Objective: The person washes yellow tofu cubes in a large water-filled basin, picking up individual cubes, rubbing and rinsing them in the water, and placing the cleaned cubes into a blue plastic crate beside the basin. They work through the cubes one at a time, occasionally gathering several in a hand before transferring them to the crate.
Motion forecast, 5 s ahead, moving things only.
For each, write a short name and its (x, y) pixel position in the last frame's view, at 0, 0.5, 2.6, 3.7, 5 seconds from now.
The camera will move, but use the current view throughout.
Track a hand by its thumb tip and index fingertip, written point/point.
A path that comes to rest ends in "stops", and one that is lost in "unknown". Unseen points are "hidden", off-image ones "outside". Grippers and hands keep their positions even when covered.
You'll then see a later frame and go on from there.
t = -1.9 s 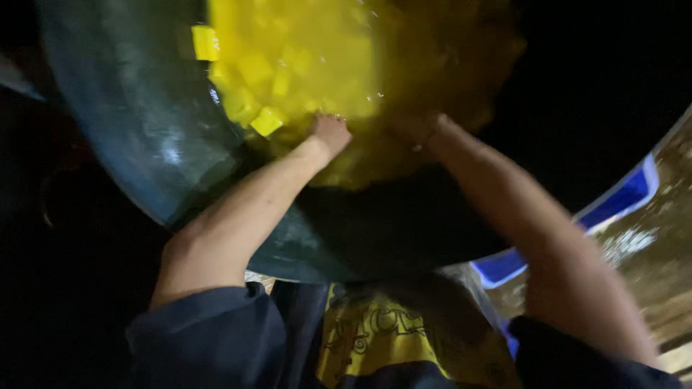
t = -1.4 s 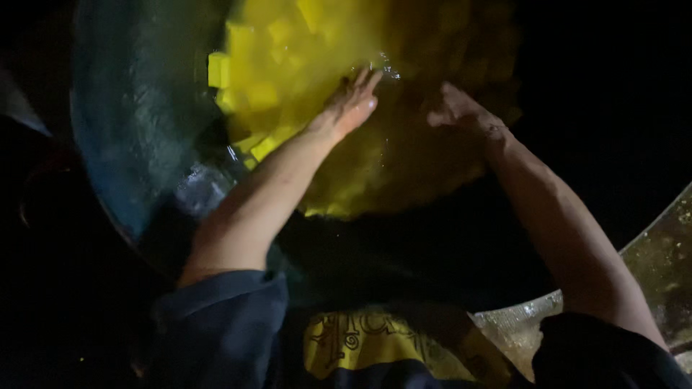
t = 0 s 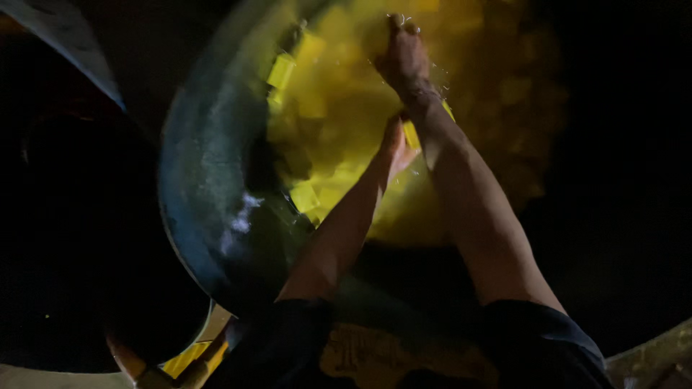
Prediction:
right hand: (380, 42)/(388, 8) (360, 32)/(363, 17) (420, 246)/(427, 245) (385, 97)/(397, 85) (393, 54)/(402, 34)

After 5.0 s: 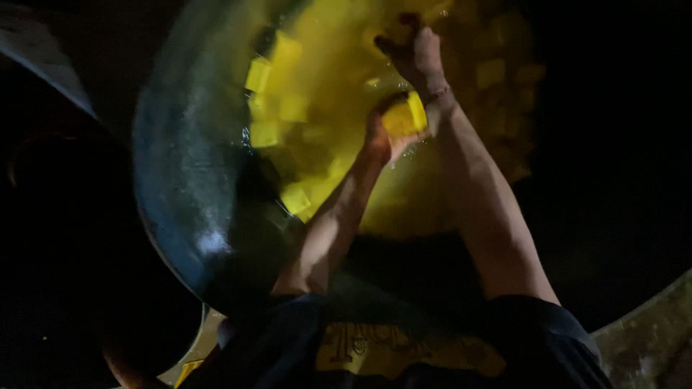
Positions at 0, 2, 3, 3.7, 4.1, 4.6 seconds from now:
bunch of yellow tofu cubes: (403, 116) (472, 269) hidden hidden hidden hidden
bunch of yellow tofu cubes: hidden hidden hidden (368, 153) (378, 104) (402, 97)
left hand: (390, 90)/(411, 90) (531, 230)/(518, 235) (352, 193)/(352, 184) (367, 149)/(366, 132) (372, 79)/(388, 71) (386, 73)/(413, 68)
right hand: (385, 51)/(392, 30) (483, 263)/(480, 255) (376, 172)/(380, 159) (412, 83)/(423, 69) (425, 89)/(428, 77) (403, 90)/(409, 70)

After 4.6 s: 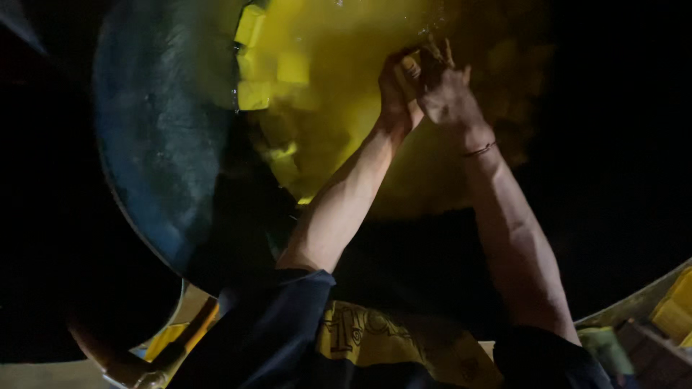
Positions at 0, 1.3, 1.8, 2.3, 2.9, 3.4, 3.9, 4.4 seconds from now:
bunch of yellow tofu cubes: (412, 73) (564, 215) (444, 274) hidden hidden hidden hidden hidden
bunch of yellow tofu cubes: hidden hidden hidden hidden hidden hidden (379, 63) (400, 75)
left hand: (396, 44)/(428, 40) (573, 155)/(572, 138) (512, 289)/(524, 262) (436, 160)/(432, 151) (353, 169)/(356, 156) (357, 93)/(359, 89) (369, 67)/(388, 44) (387, 34)/(399, 31)
right hand: (414, 66)/(423, 42) (563, 282)/(595, 214) (451, 268)/(447, 262) (486, 280)/(501, 272) (370, 165)/(372, 147) (381, 176)/(382, 156) (417, 113)/(429, 82) (426, 90)/(432, 50)

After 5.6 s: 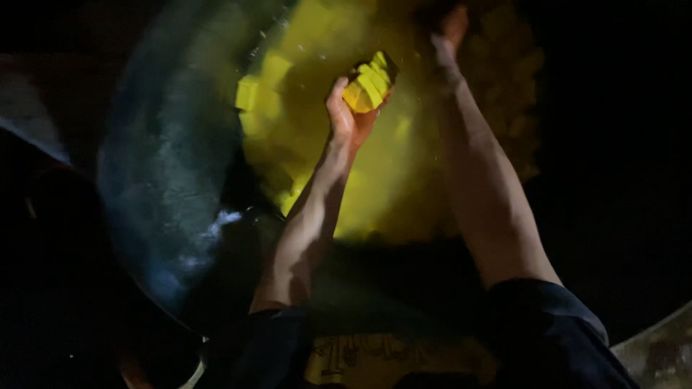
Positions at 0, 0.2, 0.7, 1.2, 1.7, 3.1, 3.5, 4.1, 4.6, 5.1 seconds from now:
bunch of yellow tofu cubes: (369, 84) (364, 83) (426, 86) outside hidden hidden hidden hidden hidden hidden
bunch of yellow tofu cubes: hidden hidden hidden hidden hidden hidden (431, 135) (413, 104) (372, 102) (363, 94)
left hand: (341, 72)/(365, 60) (335, 70)/(360, 55) (393, 44)/(426, 34) (664, 347)/(674, 300) (606, 331)/(613, 299) (443, 131)/(442, 121) (439, 130)/(442, 120) (392, 78)/(409, 71) (339, 81)/(368, 68) (339, 77)/(357, 60)
right hand: (382, 31)/outside (418, 42)/(417, 18) (445, 107)/(444, 60) outside (474, 214)/(475, 208) (489, 119)/(489, 107) (457, 64)/(458, 51) (419, 99)/(415, 79) (425, 76)/(427, 69) (381, 1)/outside

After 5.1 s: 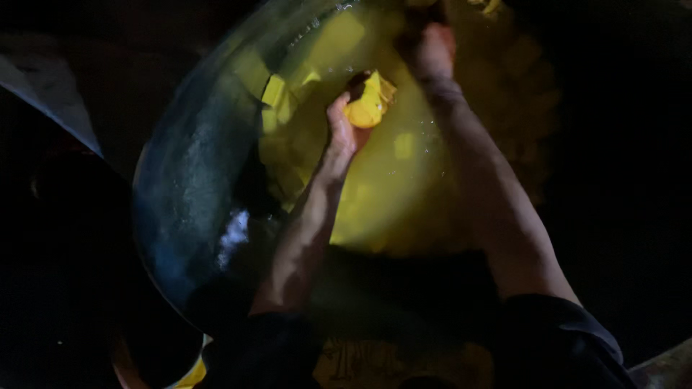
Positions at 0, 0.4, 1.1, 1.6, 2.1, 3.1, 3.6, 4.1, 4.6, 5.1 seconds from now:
bunch of yellow tofu cubes: (369, 100) (402, 97) outside (451, 290) hidden hidden hidden hidden hidden hidden
bunch of yellow tofu cubes: hidden hidden hidden hidden hidden (361, 161) (391, 97) (365, 84) (345, 70) (326, 57)
left hand: (347, 82)/(366, 67) (383, 70)/(400, 58) (602, 332)/(589, 315) (540, 350)/(570, 311) (341, 188)/(356, 167) (374, 163)/(374, 153) (371, 69)/(388, 61) (341, 55)/(368, 50) unknown
right hand: (395, 13)/outside (411, 116)/(416, 98) outside (453, 269)/(462, 275) (490, 290)/(507, 265) (374, 39)/(384, 21) (436, 68)/(419, 63) (376, 114)/(393, 88) (341, 128)/(344, 123) (358, 102)/(355, 75)

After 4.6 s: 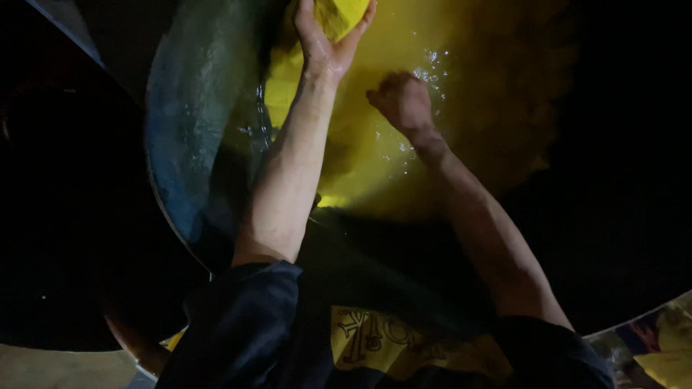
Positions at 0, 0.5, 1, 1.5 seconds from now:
bunch of yellow tofu cubes: (372, 26) (350, 9) (467, 56) (604, 365)
right hand: (363, 92)/(368, 87) (387, 62)/(384, 31) (484, 75)/(513, 40) (609, 382)/(628, 338)

